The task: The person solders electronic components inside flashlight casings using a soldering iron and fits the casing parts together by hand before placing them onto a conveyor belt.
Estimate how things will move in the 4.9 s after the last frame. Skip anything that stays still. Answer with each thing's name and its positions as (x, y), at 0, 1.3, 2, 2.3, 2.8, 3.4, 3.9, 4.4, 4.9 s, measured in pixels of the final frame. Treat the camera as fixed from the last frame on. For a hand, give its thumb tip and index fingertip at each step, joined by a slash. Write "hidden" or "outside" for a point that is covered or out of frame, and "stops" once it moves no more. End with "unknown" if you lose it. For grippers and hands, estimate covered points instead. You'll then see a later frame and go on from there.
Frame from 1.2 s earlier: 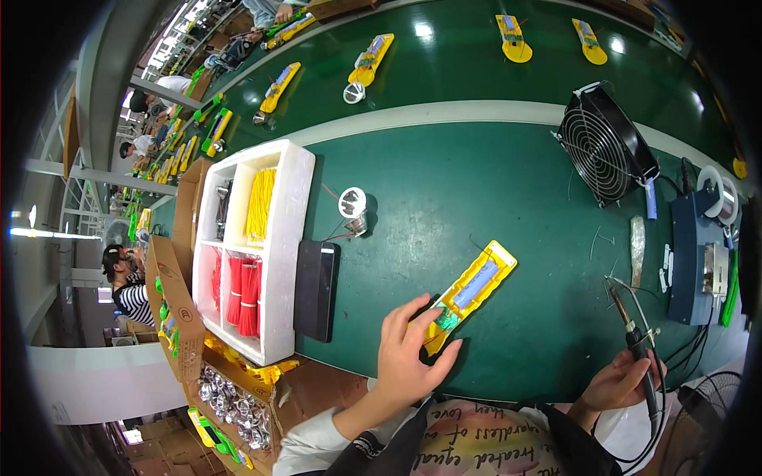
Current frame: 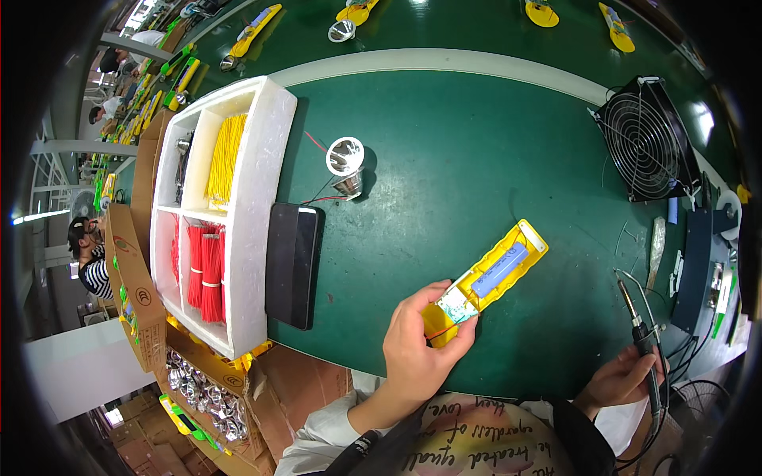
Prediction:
yellow flashlight casing with battery and circuit board: (486, 282) (466, 330) (451, 305) (453, 304) (448, 308) (440, 313) (440, 310) (444, 312) (448, 313)
black soldering iron: (643, 338) (667, 319) (541, 154) (462, 142) (547, 140) (558, 168) stops
silver reflector cup with wires: (345, 156) (345, 156) (345, 156) (345, 156) (345, 156) (360, 155) (360, 149) stops
left hand: (466, 318)/(437, 290) (435, 359)/(428, 351) (429, 331)/(410, 316) (430, 330)/(405, 317) (424, 333)/(400, 323) (375, 189)/(344, 146) (398, 345)/(376, 331) (430, 338)/(407, 320) (433, 339)/(408, 317)
right hand: (651, 363)/(653, 349) (677, 337)/(670, 325) (575, 160)/(556, 161) (488, 134)/(482, 139) (569, 144)/(556, 146) (578, 163)/(558, 195) (501, 374)/(502, 354) (449, 338)/(425, 306) (446, 340)/(424, 304)

